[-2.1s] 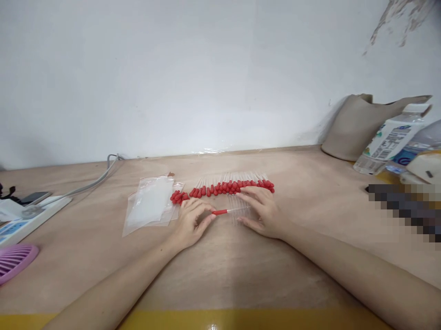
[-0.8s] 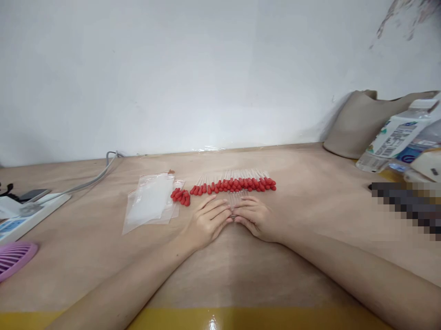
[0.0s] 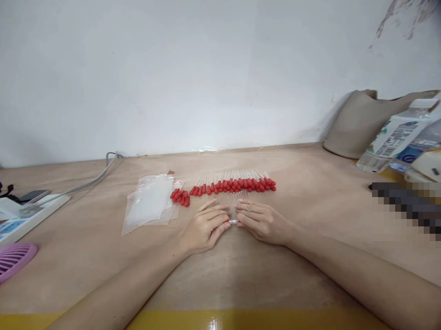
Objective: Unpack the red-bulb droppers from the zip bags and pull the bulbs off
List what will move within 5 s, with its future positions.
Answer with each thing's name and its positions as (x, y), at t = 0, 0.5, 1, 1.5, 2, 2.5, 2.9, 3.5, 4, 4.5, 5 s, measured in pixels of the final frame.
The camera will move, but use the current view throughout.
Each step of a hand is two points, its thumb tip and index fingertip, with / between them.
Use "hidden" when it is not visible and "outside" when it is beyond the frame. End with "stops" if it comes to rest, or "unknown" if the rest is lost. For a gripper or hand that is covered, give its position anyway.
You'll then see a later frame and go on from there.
red-bulb glass dropper: (233, 222) (232, 223) (178, 184) (173, 186) hidden hidden hidden hidden hidden hidden hidden
red-bulb glass dropper: hidden hidden hidden hidden hidden hidden hidden (225, 209) (234, 215) (234, 218) (234, 221)
left hand: (228, 224)/(233, 221) (226, 226)/(231, 223) (175, 187)/(177, 183) (174, 188)/(171, 183) (185, 190)/(184, 185) (224, 187)/(222, 184) (226, 183)/(224, 185) (207, 215)/(212, 212) (222, 223)/(226, 211) (231, 221)/(235, 215) (231, 222)/(236, 215)
right hand: (240, 224)/(236, 221) (244, 225)/(236, 222) (255, 199)/(250, 194) (262, 200)/(258, 200) (259, 198)/(256, 202) (251, 204)/(249, 205) (246, 205)/(248, 202) (245, 215)/(239, 196) (243, 219)/(237, 213) (239, 226)/(235, 214) (237, 224)/(233, 216)

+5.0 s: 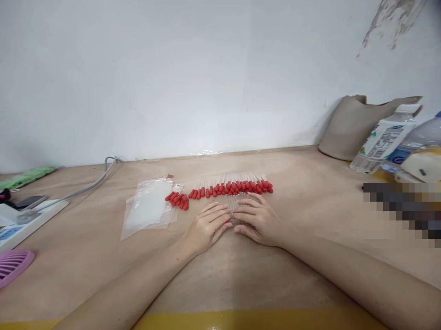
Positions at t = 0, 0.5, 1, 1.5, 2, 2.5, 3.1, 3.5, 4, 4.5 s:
red-bulb glass dropper: (233, 224) (233, 223) (233, 224) (208, 207) (165, 185) (166, 190) hidden hidden hidden hidden
red-bulb glass dropper: hidden hidden hidden hidden hidden hidden hidden hidden (197, 195) (235, 216)
left hand: (230, 225)/(235, 218) (230, 226)/(235, 221) (227, 228)/(233, 224) (206, 207)/(210, 201) (166, 189)/(161, 184) (167, 189)/(166, 190) (191, 194)/(188, 195) (190, 194)/(189, 196) (197, 199)/(198, 198) (222, 221)/(228, 212)
right hand: (236, 227)/(232, 219) (237, 224)/(235, 225) (241, 227)/(237, 226) (256, 200)/(252, 197) (258, 204)/(255, 205) (246, 212)/(250, 206) (253, 199)/(252, 200) (254, 197)/(253, 199) (253, 202)/(250, 188) (243, 216)/(239, 216)

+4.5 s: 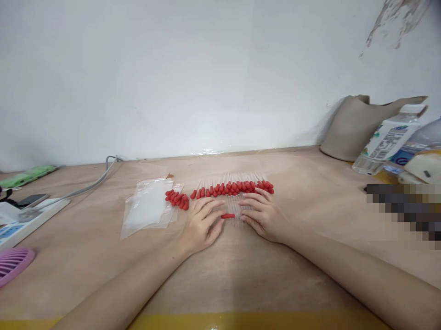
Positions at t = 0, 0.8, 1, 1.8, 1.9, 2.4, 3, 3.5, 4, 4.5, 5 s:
red-bulb glass dropper: (235, 216) (235, 221) (235, 225) (233, 227) (215, 215) (175, 189) hidden hidden hidden hidden hidden
red-bulb glass dropper: hidden (196, 189) (196, 189) (196, 189) (196, 189) (196, 189) (196, 189) (194, 190) (197, 193) (236, 216) (233, 220)
left hand: (223, 221)/(229, 213) (232, 227)/(235, 222) (230, 228)/(234, 224) (224, 227)/(228, 224) (215, 220)/(219, 217) (176, 193)/(178, 186) (185, 197)/(184, 196) (195, 195)/(191, 194) (200, 197)/(200, 195) (224, 219)/(228, 217) (232, 222)/(236, 217)
right hand: (243, 217)/(240, 216) (240, 225)/(234, 223) (242, 227)/(237, 226) (245, 226)/(239, 224) (249, 219)/(244, 216) (264, 202)/(259, 201) (258, 206)/(255, 206) (253, 202)/(255, 204) (257, 199)/(255, 186) (244, 216)/(238, 211) (237, 222)/(234, 216)

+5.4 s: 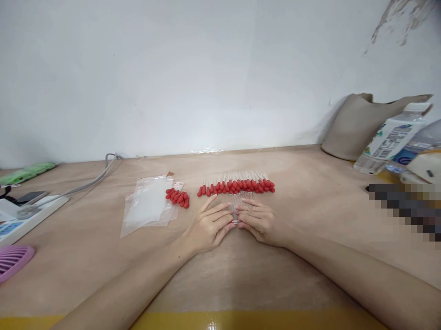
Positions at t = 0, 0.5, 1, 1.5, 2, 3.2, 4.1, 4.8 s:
red-bulb glass dropper: (236, 221) (236, 224) (177, 181) (169, 189) (170, 190) hidden hidden hidden
red-bulb glass dropper: hidden hidden hidden hidden hidden (220, 196) (235, 219) (235, 219)
left hand: (233, 224)/(237, 222) (229, 226)/(234, 225) (178, 185)/(182, 179) (172, 190)/(172, 192) (170, 189)/(171, 191) (205, 205)/(208, 203) (232, 223)/(236, 217) (232, 224)/(238, 216)
right hand: (241, 224)/(236, 223) (245, 226)/(239, 223) (262, 197)/(259, 196) (267, 199)/(264, 198) (264, 202)/(260, 200) (255, 203)/(251, 189) (239, 223)/(237, 217) (238, 222)/(237, 222)

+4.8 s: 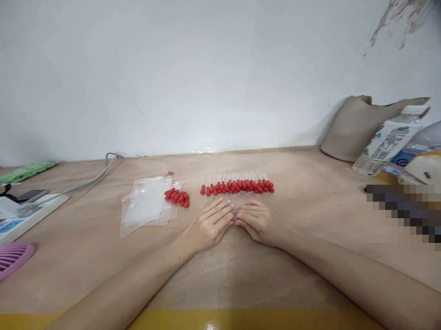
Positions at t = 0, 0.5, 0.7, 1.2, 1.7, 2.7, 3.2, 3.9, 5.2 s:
red-bulb glass dropper: (234, 219) (235, 222) (236, 223) (211, 208) (166, 183) hidden hidden hidden hidden
red-bulb glass dropper: (204, 184) (204, 184) (204, 184) (204, 184) (204, 184) (204, 184) (204, 186) (234, 211) (235, 220)
left hand: (231, 223)/(237, 216) (230, 227)/(235, 223) (229, 227)/(234, 224) (209, 212)/(214, 209) (166, 186)/(163, 183) (184, 190)/(182, 189) (203, 189)/(198, 194) (218, 217)/(221, 216) (233, 225)/(239, 217)
right hand: (238, 222)/(236, 222) (240, 225)/(238, 223) (242, 225)/(238, 223) (254, 208)/(250, 207) (270, 199)/(265, 195) (263, 202)/(262, 199) (262, 199)/(260, 199) (249, 217)/(242, 197) (238, 223)/(233, 220)

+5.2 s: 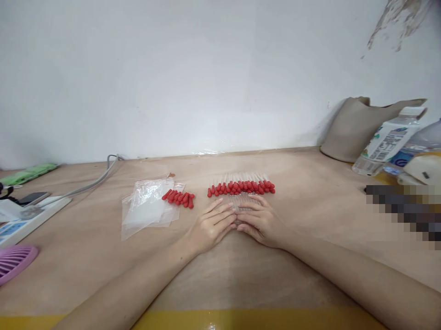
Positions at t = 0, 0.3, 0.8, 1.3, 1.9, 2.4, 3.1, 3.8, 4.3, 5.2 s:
red-bulb glass dropper: (237, 221) (237, 224) (236, 228) (236, 229) (235, 226) (236, 228) (213, 217) (162, 187) (167, 186) (172, 190)
left hand: (234, 226)/(240, 218) (233, 227)/(239, 223) (232, 231)/(237, 227) (230, 232)/(233, 229) (233, 229)/(236, 224) (230, 230)/(231, 229) (218, 222)/(220, 222) (167, 188)/(165, 180) (170, 186)/(167, 183) (239, 188)/(231, 186)
right hand: (240, 224)/(234, 221) (240, 227)/(237, 227) (242, 231)/(239, 230) (242, 232)/(240, 228) (239, 229)/(236, 229) (243, 230)/(238, 227) (253, 219)/(245, 216) (275, 205)/(273, 205) (267, 205)/(266, 208) (261, 222)/(257, 204)

